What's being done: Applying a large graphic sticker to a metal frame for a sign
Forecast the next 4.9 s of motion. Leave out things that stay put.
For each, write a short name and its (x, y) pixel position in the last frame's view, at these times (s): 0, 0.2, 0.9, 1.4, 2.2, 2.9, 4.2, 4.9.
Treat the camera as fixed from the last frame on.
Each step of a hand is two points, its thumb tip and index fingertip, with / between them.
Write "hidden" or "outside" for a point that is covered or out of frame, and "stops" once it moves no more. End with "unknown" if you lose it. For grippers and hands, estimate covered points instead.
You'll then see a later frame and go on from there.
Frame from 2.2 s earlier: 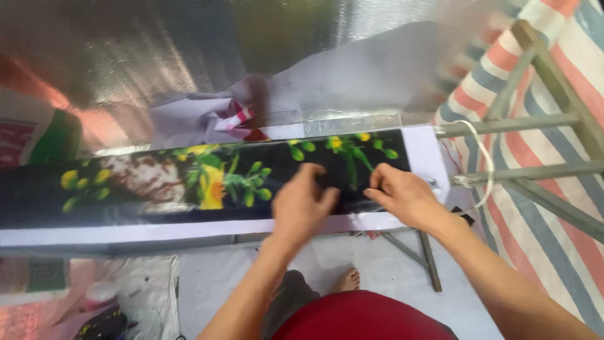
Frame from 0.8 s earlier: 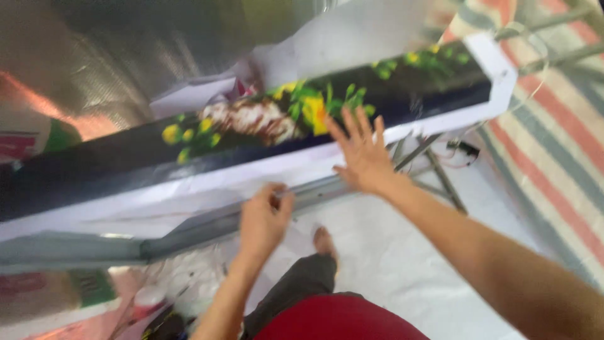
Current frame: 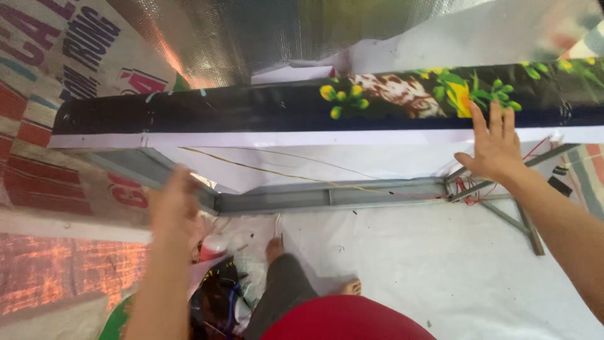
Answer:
long black floral graphic sheet with white border: (288, 111) (288, 111) (284, 113) (243, 74) (277, 72) (267, 96) (265, 113) (248, 109)
left hand: (186, 168)/(142, 193) (101, 141)/(114, 160) (99, 126)/(97, 128) (61, 63)/(47, 79) (68, 36)/(63, 42) (53, 114)/(51, 111) (91, 150)/(84, 155) (74, 144)/(54, 134)
right hand: (456, 156)/(475, 104) (458, 153)/(477, 105) (437, 125)/(447, 86) (256, 95)/(244, 67) (248, 72)/(244, 71) (260, 109)/(242, 91) (233, 143)/(228, 110) (237, 141)/(233, 113)

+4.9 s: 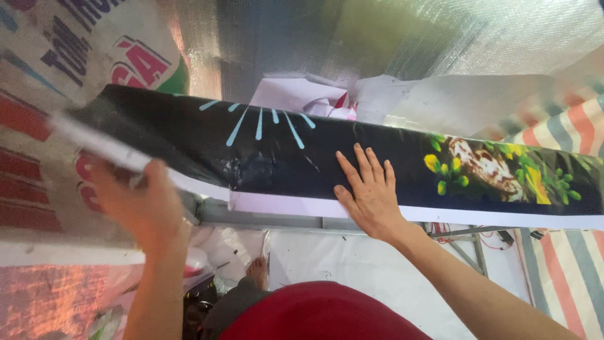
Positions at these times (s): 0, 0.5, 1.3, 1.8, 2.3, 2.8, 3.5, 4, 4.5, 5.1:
long black floral graphic sheet with white border: (392, 170) (391, 171) (392, 172) (381, 166) (379, 167) (380, 166) (380, 165) (366, 154) (361, 149) (363, 156)
left hand: (151, 168)/(123, 148) (132, 145)/(112, 186) (147, 139)/(127, 157) (154, 138)/(146, 157) (159, 131)/(145, 156) (154, 140)/(140, 161) (147, 137)/(136, 168) (77, 120)/(85, 132) (67, 133)/(63, 140) (72, 179)/(77, 187)
right hand: (337, 188)/(339, 155) (336, 187)/(337, 154) (308, 173)/(310, 141) (178, 200)/(151, 140) (182, 193)/(156, 145) (180, 187)/(154, 145) (183, 204)/(147, 144) (157, 129)/(160, 119) (169, 147)/(131, 136) (170, 181)/(137, 148)

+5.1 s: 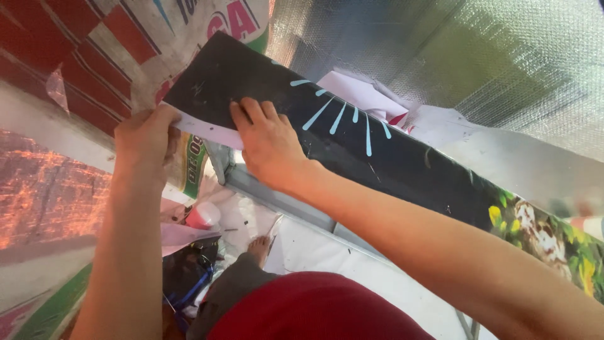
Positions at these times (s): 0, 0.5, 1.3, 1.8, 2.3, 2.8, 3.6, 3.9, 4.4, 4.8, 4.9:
long black floral graphic sheet with white border: (444, 191) (443, 190) (444, 197) (440, 197) (441, 197) (442, 197) (441, 196) (442, 194) (438, 175) (425, 150) (426, 148)
left hand: (174, 117)/(176, 125) (179, 123)/(179, 129) (168, 110)/(161, 111) (186, 92)/(203, 102) (235, 101)/(237, 115) (220, 101)/(229, 114) (227, 93)/(204, 112) (233, 105)/(209, 122) (222, 101)/(214, 105) (221, 102)/(216, 112) (221, 103)/(219, 105)
right hand: (250, 148)/(235, 108) (252, 149)/(232, 105) (223, 127)/(233, 91) (229, 124)/(228, 114) (240, 114)/(240, 110) (247, 111)/(248, 108) (248, 106)/(246, 103) (246, 107)/(247, 106) (235, 94)/(239, 90) (232, 93)/(240, 96) (231, 93)/(238, 95)

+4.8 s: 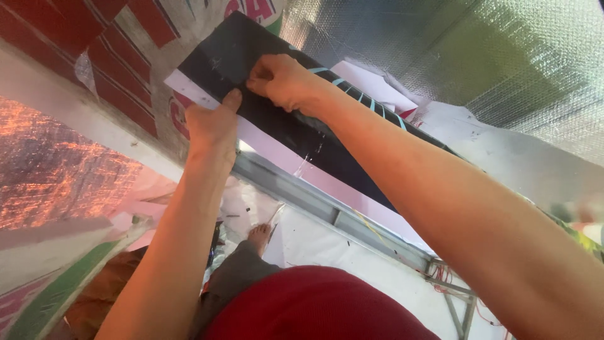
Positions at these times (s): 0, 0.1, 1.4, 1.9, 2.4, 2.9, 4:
long black floral graphic sheet with white border: (442, 153) (443, 151) (390, 194) (408, 207) (425, 215) (434, 214) (445, 217)
left hand: (237, 92)/(231, 101) (237, 93)/(234, 94) (240, 95)/(235, 93) (248, 99)/(242, 101) (286, 122)/(266, 82) (291, 131)/(266, 87) (267, 113)/(261, 114)
right hand: (249, 83)/(256, 87) (247, 83)/(255, 86) (250, 88)/(255, 89) (252, 92)/(258, 95) (270, 98)/(271, 100) (269, 98)/(271, 99) (271, 94)/(281, 101)

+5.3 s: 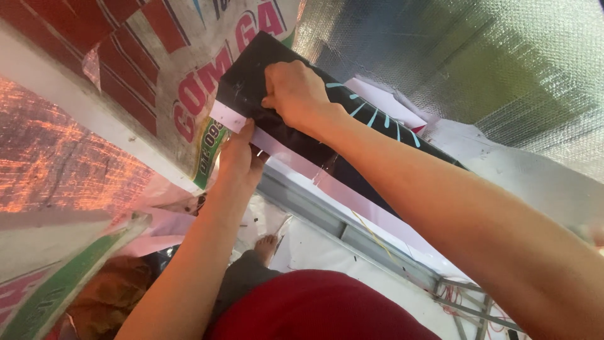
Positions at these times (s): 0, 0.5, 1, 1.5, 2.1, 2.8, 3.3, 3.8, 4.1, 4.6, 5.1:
long black floral graphic sheet with white border: (451, 162) (455, 172) (451, 172) (449, 173) (454, 176) (467, 197) (472, 196) (468, 196) (467, 194) (464, 195) (460, 191)
left hand: (252, 121)/(251, 120) (248, 120)/(253, 123) (242, 118)/(247, 119) (238, 116)/(244, 119) (242, 118)/(247, 120) (251, 122)/(254, 122) (254, 125)/(257, 124) (254, 125)/(258, 123) (254, 124)/(257, 124) (250, 122)/(253, 122) (244, 119)/(248, 122)
right hand: (266, 104)/(274, 97) (262, 95)/(272, 95) (249, 93)/(269, 96) (245, 98)/(259, 86) (254, 95)/(264, 95) (264, 100)/(274, 93) (276, 107)/(278, 100) (274, 107)/(277, 99) (272, 102)/(276, 95) (266, 101)/(273, 97) (259, 96)/(268, 94)

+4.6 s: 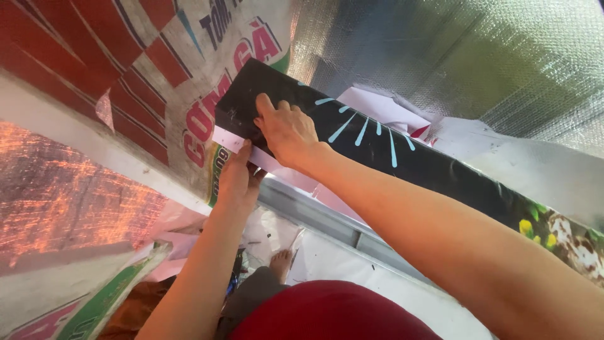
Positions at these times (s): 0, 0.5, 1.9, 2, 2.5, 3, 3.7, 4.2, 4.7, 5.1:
long black floral graphic sheet with white border: (464, 189) (459, 185) (441, 179) (440, 179) (449, 216) (466, 224) (451, 214) (472, 225) (419, 210) (418, 208)
left hand: (247, 140)/(250, 141) (241, 139)/(246, 140) (221, 131)/(228, 133) (220, 130)/(227, 132) (216, 136)/(219, 142) (293, 151)/(281, 111) (358, 197)/(352, 155) (509, 264)/(511, 211) (491, 283)/(548, 271) (486, 284)/(547, 272)
right hand: (259, 119)/(265, 115) (251, 116)/(260, 113) (231, 106)/(238, 104) (229, 106)/(238, 103) (339, 186)/(346, 151) (377, 227)/(401, 195) (442, 246)/(463, 225) outside outside outside

